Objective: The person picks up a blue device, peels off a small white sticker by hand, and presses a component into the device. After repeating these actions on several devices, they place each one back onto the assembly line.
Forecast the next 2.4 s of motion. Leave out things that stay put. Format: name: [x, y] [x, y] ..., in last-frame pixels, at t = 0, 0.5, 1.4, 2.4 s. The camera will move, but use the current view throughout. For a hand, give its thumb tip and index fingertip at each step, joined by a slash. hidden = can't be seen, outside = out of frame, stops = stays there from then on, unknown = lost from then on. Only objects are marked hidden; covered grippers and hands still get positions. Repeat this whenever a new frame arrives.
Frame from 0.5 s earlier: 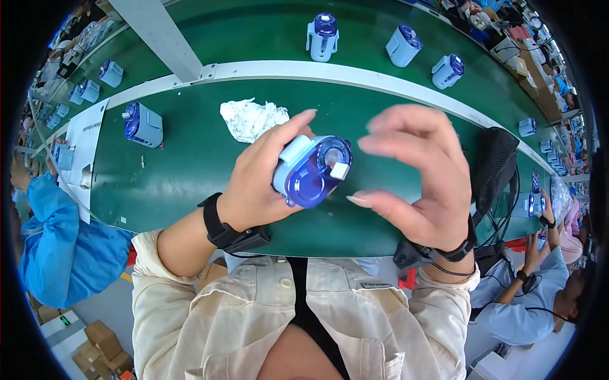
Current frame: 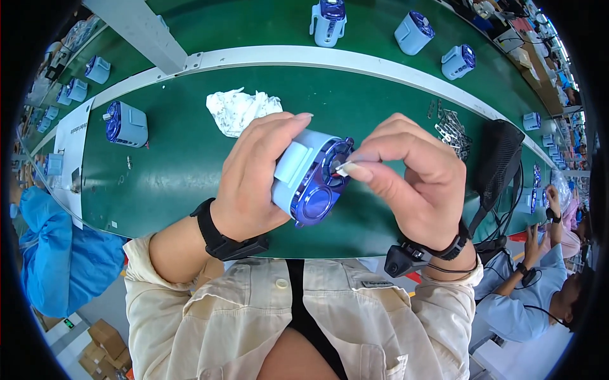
light blue device with dark blue top: [311, 177] [305, 172] [303, 154] [309, 180]
small white and silver component: [343, 170] [336, 155] hidden hidden
left hand: [317, 179]/[309, 118] [309, 165]/[296, 112] [298, 155]/[295, 107] [318, 190]/[305, 130]
right hand: [351, 180]/[354, 160] [347, 166]/[353, 149] [331, 171]/[339, 135] [332, 165]/[306, 139]

